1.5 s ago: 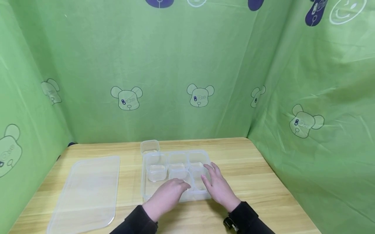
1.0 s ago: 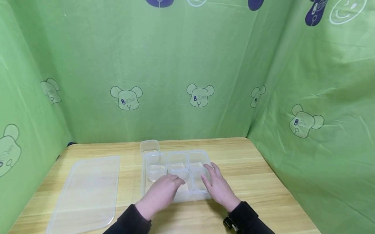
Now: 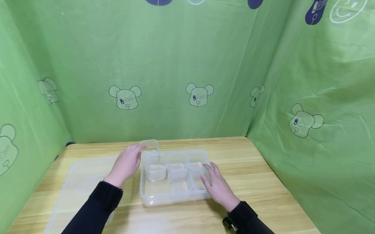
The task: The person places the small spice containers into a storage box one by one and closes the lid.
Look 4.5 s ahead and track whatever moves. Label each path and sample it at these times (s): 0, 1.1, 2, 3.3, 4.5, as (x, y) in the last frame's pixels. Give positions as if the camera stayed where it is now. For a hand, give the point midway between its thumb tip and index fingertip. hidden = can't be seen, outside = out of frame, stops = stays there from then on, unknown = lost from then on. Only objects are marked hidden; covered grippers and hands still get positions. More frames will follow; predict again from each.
small clear square spice container: (149, 149) (149, 148) (138, 152) (130, 158) (136, 157)
left hand: (153, 149) (151, 153) (149, 159) (142, 159) (148, 164)

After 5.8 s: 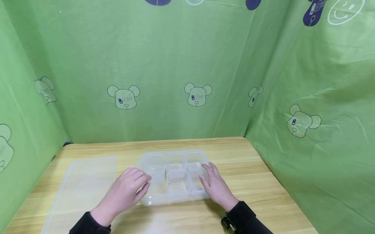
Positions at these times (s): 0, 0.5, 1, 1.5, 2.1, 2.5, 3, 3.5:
small clear square spice container: (151, 174) (152, 177) (153, 179) (153, 182) stops
left hand: (160, 180) (162, 185) (161, 189) (160, 193) (161, 192) (160, 191) (155, 188) (131, 189)

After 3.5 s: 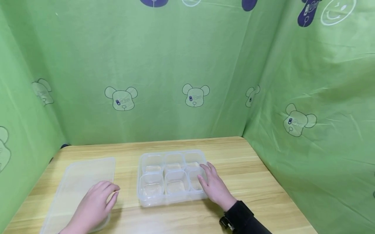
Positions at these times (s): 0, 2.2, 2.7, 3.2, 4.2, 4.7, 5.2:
translucent rectangular storage box lid: (81, 194) hidden hidden (86, 190) (95, 183) (102, 180) (106, 175)

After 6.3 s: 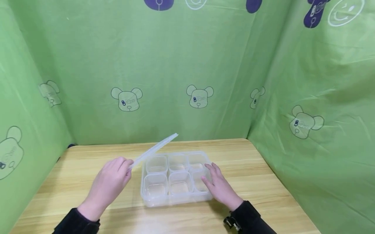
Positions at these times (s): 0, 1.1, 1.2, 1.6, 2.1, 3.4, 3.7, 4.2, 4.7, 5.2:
translucent rectangular storage box lid: (146, 156) (170, 168) (171, 168) (173, 169) (172, 170) (173, 170) (172, 170) (173, 170) (174, 169) (178, 169)
left hand: (140, 164) (165, 182) (165, 183) (171, 190) (168, 188) (145, 171) (146, 172) (147, 174) (148, 173) (152, 171)
right hand: (212, 168) (223, 163) (223, 163) (224, 162) (225, 161) (215, 162) (214, 164) (215, 165) (218, 165) (222, 165)

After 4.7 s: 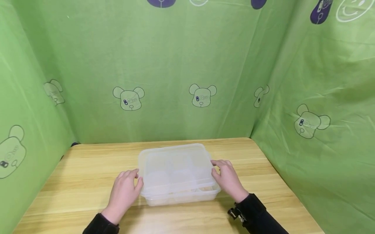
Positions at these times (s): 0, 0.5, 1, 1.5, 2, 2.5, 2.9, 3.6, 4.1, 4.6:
right hand: (220, 164) (225, 165) (227, 167) (228, 166) (226, 168) stops

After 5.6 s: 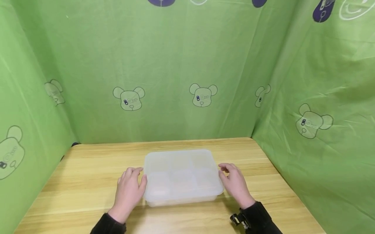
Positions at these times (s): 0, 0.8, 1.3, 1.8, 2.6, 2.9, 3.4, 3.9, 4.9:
left hand: (154, 171) (156, 165) (157, 163) (157, 163) (156, 163) (156, 163) (156, 167) stops
right hand: (228, 167) (223, 161) stops

